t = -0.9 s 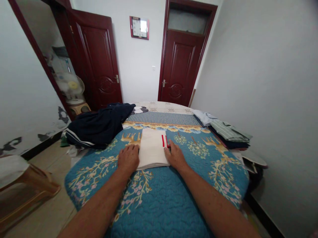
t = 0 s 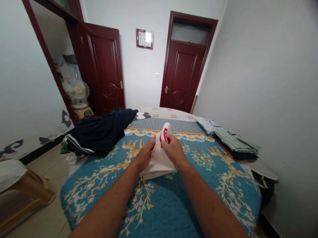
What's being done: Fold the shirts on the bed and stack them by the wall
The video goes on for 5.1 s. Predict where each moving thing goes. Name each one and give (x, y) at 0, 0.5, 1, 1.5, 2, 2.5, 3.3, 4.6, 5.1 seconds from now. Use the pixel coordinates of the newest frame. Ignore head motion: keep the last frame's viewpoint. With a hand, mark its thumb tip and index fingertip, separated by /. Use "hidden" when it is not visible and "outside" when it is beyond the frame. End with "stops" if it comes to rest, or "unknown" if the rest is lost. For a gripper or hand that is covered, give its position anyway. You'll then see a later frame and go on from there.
cream shirt with red label: (159, 156) (146, 153) (152, 151) (155, 143) (157, 144) (165, 144) (233, 112) hidden (232, 139)
left hand: (153, 139)/(160, 138) (130, 137)/(151, 137) (130, 136)/(147, 133) (129, 137)/(133, 132) (130, 138)/(133, 133) (136, 138)/(139, 133) (144, 143)/(147, 138) (146, 142)/(147, 138) (129, 139)/(128, 138)
right hand: (161, 142)/(161, 142) (159, 151)/(157, 146) (161, 156)/(158, 152) (170, 149)/(163, 145) (169, 146)/(166, 142) (170, 144)/(169, 140) (241, 113)/(241, 109) unknown

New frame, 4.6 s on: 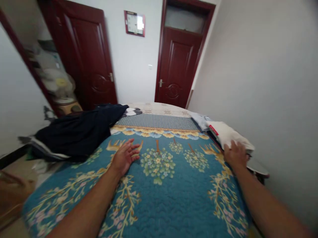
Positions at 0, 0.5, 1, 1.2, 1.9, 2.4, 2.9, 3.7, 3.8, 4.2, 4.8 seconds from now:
navy polo shirt with white-striped trim: (77, 132) (77, 132) (77, 132) (77, 132) (77, 132) (79, 130) (131, 138) (133, 145) (134, 144) (141, 152) (146, 168)
left hand: (131, 144)/(133, 140) (112, 142)/(111, 140) (89, 147)/(81, 150) (86, 148)/(76, 152) (89, 145)/(73, 148) (85, 144)/(85, 141) (159, 173)/(159, 173) (146, 158)/(148, 152) (144, 156)/(145, 150) (135, 152)/(138, 146) (137, 159)/(144, 146)

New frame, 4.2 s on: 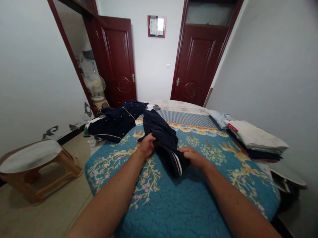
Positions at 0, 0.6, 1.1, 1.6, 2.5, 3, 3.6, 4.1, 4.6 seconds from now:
navy polo shirt with white-striped trim: (163, 138) (167, 150) (168, 154) (171, 146) (176, 134) (176, 136) (177, 136) (178, 138) (173, 141)
left hand: (158, 138)/(160, 133) (160, 143)/(165, 134) (168, 152)/(175, 148) unknown
right hand: (183, 158)/(181, 160) (180, 144)/(179, 140) (175, 143)/(174, 141) unknown

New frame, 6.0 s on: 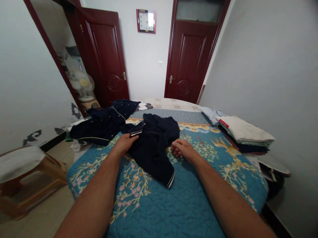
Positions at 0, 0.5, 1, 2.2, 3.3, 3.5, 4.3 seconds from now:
navy polo shirt with white-striped trim: (154, 144) (154, 140) (152, 137) (146, 139) (138, 136) (135, 136) (148, 137)
left hand: (140, 137)/(138, 136) (144, 136)/(140, 125) (141, 133)/(141, 132) (127, 125)/(134, 127) (92, 125)/(102, 119) (88, 126)/(95, 119) (97, 124)/(104, 120)
right hand: (171, 144)/(172, 147) (166, 150)/(165, 137) (166, 149)/(165, 137) (170, 149)/(166, 143) (181, 150)/(178, 148) (193, 149)/(191, 150) (205, 127)/(204, 125)

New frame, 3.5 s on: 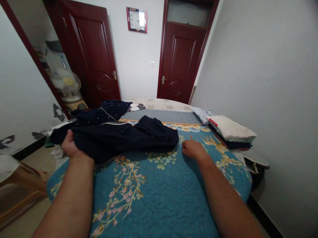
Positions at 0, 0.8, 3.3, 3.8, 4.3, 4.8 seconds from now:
navy polo shirt with white-striped trim: (127, 138) (140, 138) (149, 122) (156, 125) (161, 134) (162, 136)
left hand: (72, 129)/(80, 122) (83, 127)/(91, 122) unknown
right hand: (185, 149)/(184, 150) (196, 126)/(196, 125) (202, 127)/(206, 128) unknown

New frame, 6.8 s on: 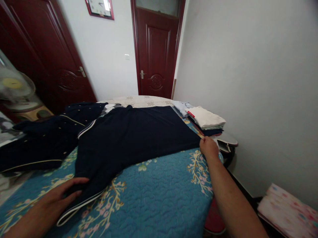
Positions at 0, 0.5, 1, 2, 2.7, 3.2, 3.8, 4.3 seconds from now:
right hand: (204, 140)/(204, 141) (202, 140)/(204, 142) (202, 141)/(204, 142) (203, 140)/(203, 140) (203, 140)/(203, 140) (203, 140)/(204, 141) (168, 136)/(166, 131) (156, 133)/(158, 127)

